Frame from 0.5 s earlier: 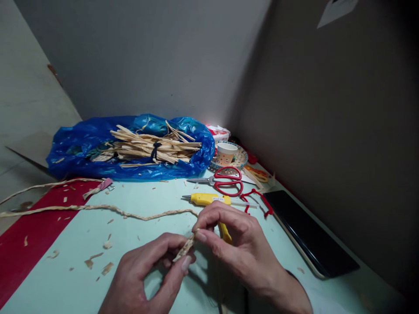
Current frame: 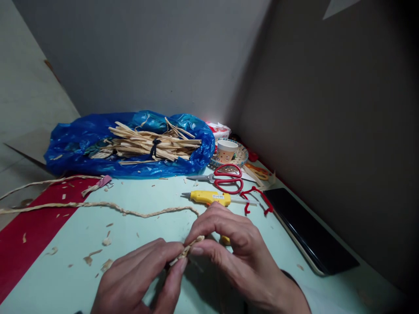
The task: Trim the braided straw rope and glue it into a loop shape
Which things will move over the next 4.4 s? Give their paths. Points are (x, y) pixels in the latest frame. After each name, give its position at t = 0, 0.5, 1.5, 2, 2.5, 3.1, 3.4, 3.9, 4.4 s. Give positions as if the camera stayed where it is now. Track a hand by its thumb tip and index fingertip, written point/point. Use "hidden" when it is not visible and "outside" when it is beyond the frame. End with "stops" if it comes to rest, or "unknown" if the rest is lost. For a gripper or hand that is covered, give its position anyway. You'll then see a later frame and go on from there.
braided straw rope: (187, 250) (191, 240) (191, 239) (191, 237) (188, 237) (189, 237) (191, 237) (174, 218) (162, 207)
right hand: (189, 245)/(189, 253) (202, 219)/(202, 227) (193, 226)/(195, 235) (185, 241)/(188, 246) (198, 221)/(196, 225) (196, 227)/(189, 229) (196, 228)/(189, 231) (241, 172)/(233, 173) (235, 180)/(230, 179)

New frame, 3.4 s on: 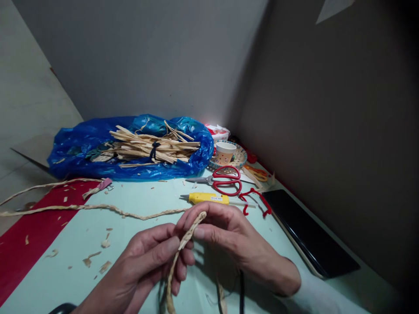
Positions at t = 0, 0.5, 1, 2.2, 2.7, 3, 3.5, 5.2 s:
braided straw rope: (186, 238) (171, 220) (159, 209) (134, 201) (142, 208) (142, 211) (140, 208) (173, 228)
red-handled scissors: (218, 181) (218, 181) (215, 180) (191, 222) (181, 230) (179, 231) (180, 231) (242, 196)
left hand: (186, 234)/(193, 235) (175, 225)/(169, 219) (162, 213)/(160, 204) (143, 199)/(139, 190) (155, 211)/(155, 201) (157, 215)/(151, 207) (156, 211)/(151, 205) unknown
right hand: (191, 230)/(184, 233) (236, 174)/(229, 175) (234, 182)/(228, 181) (178, 261)/(181, 215) (168, 268)/(173, 216) (171, 275)/(174, 218) (175, 255)/(176, 227) (180, 240)/(170, 232)

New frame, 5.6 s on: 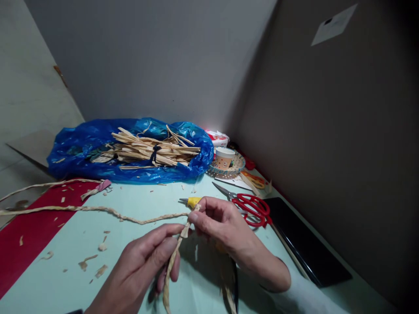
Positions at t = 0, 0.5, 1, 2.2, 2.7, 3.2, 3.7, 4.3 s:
braided straw rope: (185, 231) (177, 230) (184, 234) (170, 215) (167, 238) (164, 256) (163, 257) (178, 257)
red-handled scissors: (242, 205) (242, 205) (242, 205) (235, 200) (219, 226) (211, 256) (214, 256) (216, 252)
left hand: (183, 233)/(185, 248) (180, 235)/(179, 249) (179, 233)/(184, 255) (168, 219)/(165, 223) (164, 229)/(164, 239) (164, 252)/(159, 264) (159, 253)/(155, 266) (162, 252)/(155, 257)
right hand: (183, 218)/(197, 226) (186, 215)/(190, 226) (186, 218)/(191, 227) (248, 203)/(243, 203) (228, 230)/(212, 212) (232, 275)/(207, 246) (235, 274)/(213, 246) (236, 257)/(222, 266)

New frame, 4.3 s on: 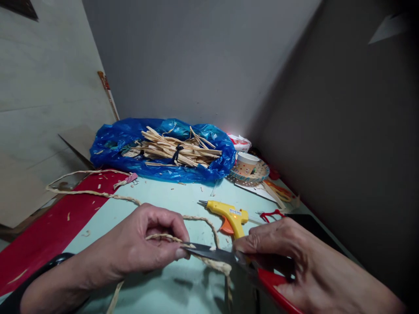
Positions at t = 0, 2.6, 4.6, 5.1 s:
braided straw rope: (204, 260) (175, 190) (174, 194) (173, 195)
red-handled scissors: (244, 263) (263, 208) stops
yellow hot glue gun: (230, 215) (230, 216) hidden (234, 238)
left hand: (189, 252)/(182, 255) (175, 194)/(175, 207) (170, 202)/(171, 222) (169, 202)/(170, 222)
right hand: (264, 273)/(249, 280) (237, 225)/(249, 235) unknown

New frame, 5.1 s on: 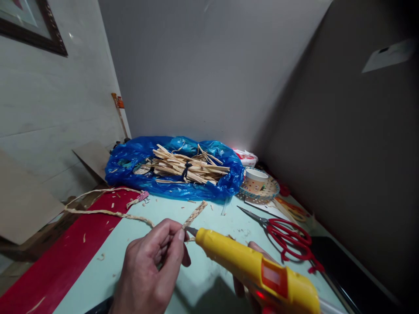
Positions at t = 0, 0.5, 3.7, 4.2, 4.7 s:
braided straw rope: (190, 220) (190, 219) (191, 219) (187, 214) (203, 230)
yellow hot glue gun: (254, 269) (252, 266) hidden (252, 220) (246, 231)
left hand: (187, 229)/(188, 249) (188, 230)/(187, 250) (188, 232)/(185, 250) (187, 224)/(183, 238) (197, 240)/(197, 248)
right hand: (250, 277)/(234, 282) (260, 292)/(244, 301) unknown

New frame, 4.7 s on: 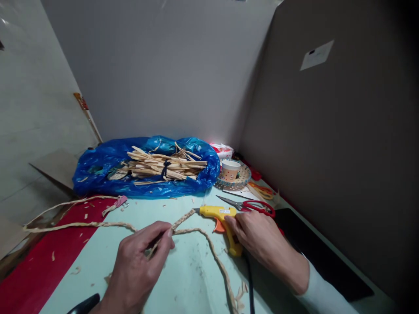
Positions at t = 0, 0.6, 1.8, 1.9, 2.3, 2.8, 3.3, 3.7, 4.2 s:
braided straw rope: (179, 222) (193, 237) (197, 245) (196, 245) (190, 256) (190, 253) (195, 258) (193, 262) (201, 250)
left hand: (173, 231)/(175, 238) (183, 247)/(190, 256) (195, 248)/(192, 276) (194, 247)/(191, 278) (189, 246)/(193, 266) (189, 241)/(198, 247) (188, 266)/(202, 264) (201, 265)/(203, 254) (192, 245)/(191, 249)
right hand: (224, 214)/(238, 237) (212, 231)/(206, 233) (218, 252)/(206, 240) (218, 255)/(206, 243) (205, 282)/(193, 279) (201, 285)/(192, 284) (209, 252)/(205, 237) (203, 261)/(203, 259) (209, 243)/(209, 245)

